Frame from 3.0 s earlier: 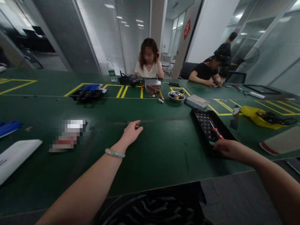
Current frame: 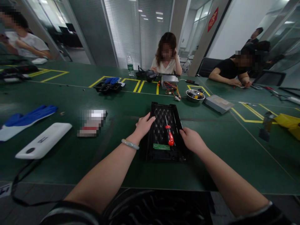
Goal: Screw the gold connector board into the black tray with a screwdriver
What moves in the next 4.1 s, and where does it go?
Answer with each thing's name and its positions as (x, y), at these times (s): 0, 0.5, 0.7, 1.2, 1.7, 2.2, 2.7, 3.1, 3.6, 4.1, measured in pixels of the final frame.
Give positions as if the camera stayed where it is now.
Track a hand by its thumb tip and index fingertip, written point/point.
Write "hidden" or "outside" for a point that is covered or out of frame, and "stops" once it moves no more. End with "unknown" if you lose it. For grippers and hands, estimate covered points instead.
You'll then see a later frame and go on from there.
gold and green connector board: (161, 147) (161, 147) (159, 147) (159, 143) (168, 135) (169, 133) (168, 130) (166, 134) (161, 157) (161, 158)
right hand: (179, 130)/(182, 136) (165, 136)/(164, 135) (161, 145)/(160, 143) (160, 147)/(160, 140) (165, 139)/(168, 135) (172, 136)/(172, 132) (170, 133)/(170, 129) (167, 138)/(167, 134) (164, 158)/(163, 155) (164, 155)/(161, 156)

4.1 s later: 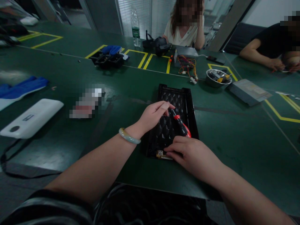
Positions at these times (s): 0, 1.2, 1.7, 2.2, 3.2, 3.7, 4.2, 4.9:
gold and green connector board: (165, 156) (165, 156) (165, 156) (166, 149) (167, 150) (165, 149) (165, 154) (165, 153)
right hand: (169, 153)/(164, 153) (170, 154)/(163, 153) (171, 155)/(164, 153) (171, 150)/(169, 147) (175, 148)/(171, 143) (172, 147)/(171, 147) (172, 153)/(171, 154) (171, 153)/(172, 155)

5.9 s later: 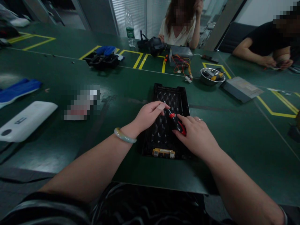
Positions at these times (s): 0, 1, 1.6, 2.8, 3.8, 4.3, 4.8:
red and black screwdriver: (177, 122) (214, 107) (219, 117) (205, 127) (207, 126) (206, 126) (219, 136)
left hand: (164, 104)/(170, 109) (169, 117)/(172, 107) (162, 110)/(161, 110) (164, 121)/(166, 119) (156, 148)/(154, 149) (156, 147)/(153, 144) (157, 140)/(153, 142)
right hand: (176, 129)/(179, 114) (236, 99)/(231, 99) (244, 109)/(232, 103) (191, 127)/(205, 110) (188, 126)/(207, 110) (187, 126)/(206, 110) (206, 134)/(232, 118)

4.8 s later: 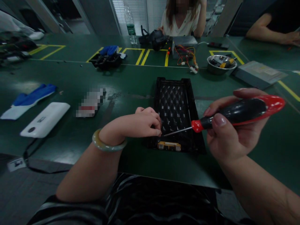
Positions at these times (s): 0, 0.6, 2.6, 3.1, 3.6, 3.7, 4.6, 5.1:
red and black screwdriver: (225, 117) (206, 123) (169, 111) (173, 111) (173, 112) (173, 114) (190, 93) (234, 64)
right hand: (212, 119)/(243, 97) (192, 127)/(214, 103) (157, 136)/(159, 119) (158, 137)/(162, 123) (154, 142)/(161, 126) (156, 140)/(160, 128) (179, 101)/(183, 96) (208, 78)/(212, 76)

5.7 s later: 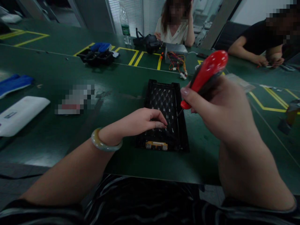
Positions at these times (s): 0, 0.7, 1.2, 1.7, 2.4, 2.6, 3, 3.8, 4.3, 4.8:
red and black screwdriver: (201, 81) (180, 97) (179, 98) (182, 97) (183, 109) (182, 108) (182, 108) (194, 100) (190, 101) (188, 101)
left hand: (164, 126)/(166, 125) (167, 138)/(167, 139) (165, 139)/(165, 140) (168, 139)/(167, 139) (164, 136)/(165, 136) (165, 137)/(165, 136) (164, 138)/(165, 137) (164, 139)/(166, 141) (163, 134)/(165, 136) (164, 135)/(167, 133)
right hand: (183, 90)/(188, 91) (170, 107)/(176, 104) (172, 105)/(176, 101) (174, 103)/(178, 100) (172, 120)/(172, 118) (172, 120)/(171, 118) (171, 121)/(172, 117) (179, 107)/(183, 104) (178, 106)/(181, 103) (177, 107)/(180, 103)

